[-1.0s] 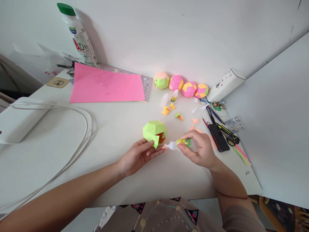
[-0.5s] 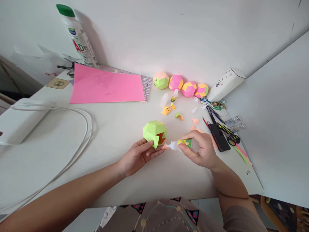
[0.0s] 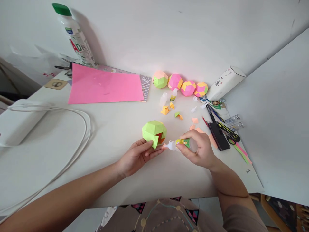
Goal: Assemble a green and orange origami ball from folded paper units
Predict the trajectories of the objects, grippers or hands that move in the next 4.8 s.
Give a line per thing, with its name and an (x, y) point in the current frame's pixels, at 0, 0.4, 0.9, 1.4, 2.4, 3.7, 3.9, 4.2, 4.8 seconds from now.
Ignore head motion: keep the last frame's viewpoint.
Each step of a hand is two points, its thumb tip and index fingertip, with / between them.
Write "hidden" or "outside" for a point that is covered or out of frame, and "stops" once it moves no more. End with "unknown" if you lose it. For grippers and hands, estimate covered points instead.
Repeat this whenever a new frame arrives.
small glue bottle with white nozzle: (181, 144) (181, 143) (181, 143) (183, 141) (181, 144) (182, 121) stops
peach folded paper unit: (164, 146) (164, 147) (164, 146) (165, 146) (164, 147) (166, 150) (166, 149) (166, 148) (171, 143)
right hand: (178, 143)/(181, 141) (178, 143)/(182, 141) (178, 143)/(182, 141) (180, 141)/(184, 139) (179, 142)/(182, 140) (179, 129)/(182, 123) (181, 140)/(184, 142) (165, 155)/(169, 154) (170, 142)/(174, 146)

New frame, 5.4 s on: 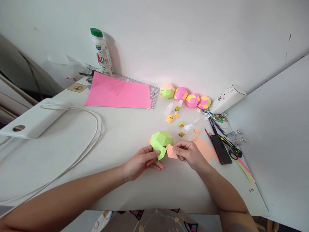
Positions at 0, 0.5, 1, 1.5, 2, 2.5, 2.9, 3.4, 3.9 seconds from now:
left hand: (163, 151)/(162, 154) (163, 152)/(161, 155) (163, 151)/(161, 155) (164, 152)/(161, 155) (164, 152)/(162, 155) (165, 153)/(162, 155) (165, 153)/(162, 154) (165, 155)/(164, 155) (152, 151)/(153, 158)
right hand: (172, 147)/(175, 153) (173, 147)/(176, 152) (172, 147)/(174, 152) (170, 148)/(172, 154) (169, 150)/(171, 155) (169, 149)/(171, 155) (168, 148)/(169, 154) (166, 150)/(169, 158) (169, 148)/(172, 156)

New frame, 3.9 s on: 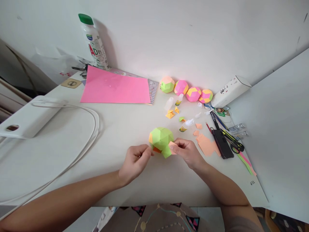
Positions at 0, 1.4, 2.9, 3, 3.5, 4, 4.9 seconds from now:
green and orange origami ball: (161, 140) (163, 152) (159, 150) (159, 151) (159, 151) (160, 151) (164, 156)
peach folded paper unit: (172, 148) (174, 152) (172, 155) stops
left hand: (153, 148)/(154, 155) (164, 164)/(164, 138) (165, 164)/(164, 137) (165, 164)/(164, 137) (164, 163)/(164, 138) (164, 163)/(164, 138) (166, 175)/(168, 142)
right hand: (170, 145)/(174, 152) (171, 152)/(174, 156) (169, 152)/(172, 159) (169, 152)/(172, 159) (170, 151)/(171, 156) (169, 151)/(169, 156) (170, 154)/(170, 154)

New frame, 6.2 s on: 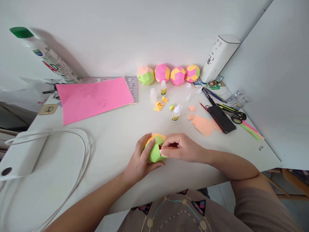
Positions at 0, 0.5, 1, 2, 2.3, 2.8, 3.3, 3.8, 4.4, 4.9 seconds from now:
peach folded paper unit: (163, 152) (163, 153) (163, 153) (164, 152) (164, 151) (165, 150) (164, 149) (161, 148) (158, 142) (159, 144)
left hand: (162, 161)/(154, 139) (162, 161)/(156, 140) (162, 160)/(155, 139) (162, 161)/(156, 140) (163, 162)/(156, 139) (162, 162)/(157, 140) (162, 161)/(155, 138) (161, 164)/(153, 137) (161, 161)/(151, 133) (162, 163)/(153, 135)
right hand: (162, 152)/(164, 155) (163, 153)/(164, 157) (163, 154)/(164, 157) (163, 153)/(165, 154) (164, 153)/(165, 153) (162, 153)/(167, 149) (163, 147)/(166, 145) (161, 145)/(161, 143) (159, 143)/(160, 147) (159, 145)/(166, 151)

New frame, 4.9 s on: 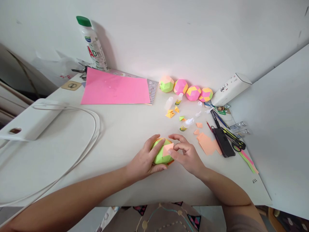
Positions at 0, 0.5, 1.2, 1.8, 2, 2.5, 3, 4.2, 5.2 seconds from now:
green and orange origami ball: (163, 151) (163, 151) (162, 151) (164, 149) (162, 144) (168, 142) (170, 152) (166, 155) (163, 158)
peach folded paper unit: (168, 150) (167, 148) (166, 147) (162, 139) (156, 134) (166, 143) (172, 162) (172, 161) (176, 160)
left hand: (166, 169)/(165, 139) (165, 167)/(164, 137) (165, 166)/(164, 137) (166, 161)/(160, 132) (164, 155)/(156, 129) (162, 160)/(161, 135) (164, 161)/(164, 138) (167, 169)/(168, 141) (164, 168)/(168, 140)
right hand: (168, 150)/(173, 157) (168, 148)/(169, 154) (167, 149)/(167, 154) (176, 138)/(170, 144) (174, 142)/(172, 132) (177, 140)/(170, 126) (174, 141)/(164, 136) (171, 163)/(174, 163) (175, 165)/(175, 160)

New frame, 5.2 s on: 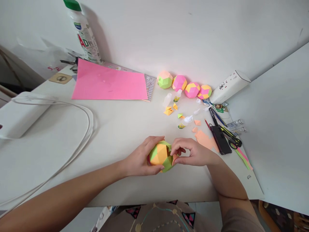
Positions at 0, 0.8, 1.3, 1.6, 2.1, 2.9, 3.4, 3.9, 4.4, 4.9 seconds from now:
left hand: (162, 166)/(166, 138) (161, 163)/(165, 137) (162, 165)/(166, 139) (163, 165)/(166, 139) (162, 166)/(167, 140) (159, 153)/(166, 135) (159, 153)/(166, 136) (158, 153)/(167, 138) (161, 163)/(171, 146) (161, 164)/(171, 146)
right hand: (174, 164)/(173, 159) (174, 155)/(169, 156) (174, 154)/(169, 155) (173, 153)/(169, 155) (172, 153)/(170, 156) (170, 151)/(169, 153) (168, 150)/(170, 149) (171, 152)/(171, 147) (169, 153)/(173, 147) (168, 153)/(174, 148)

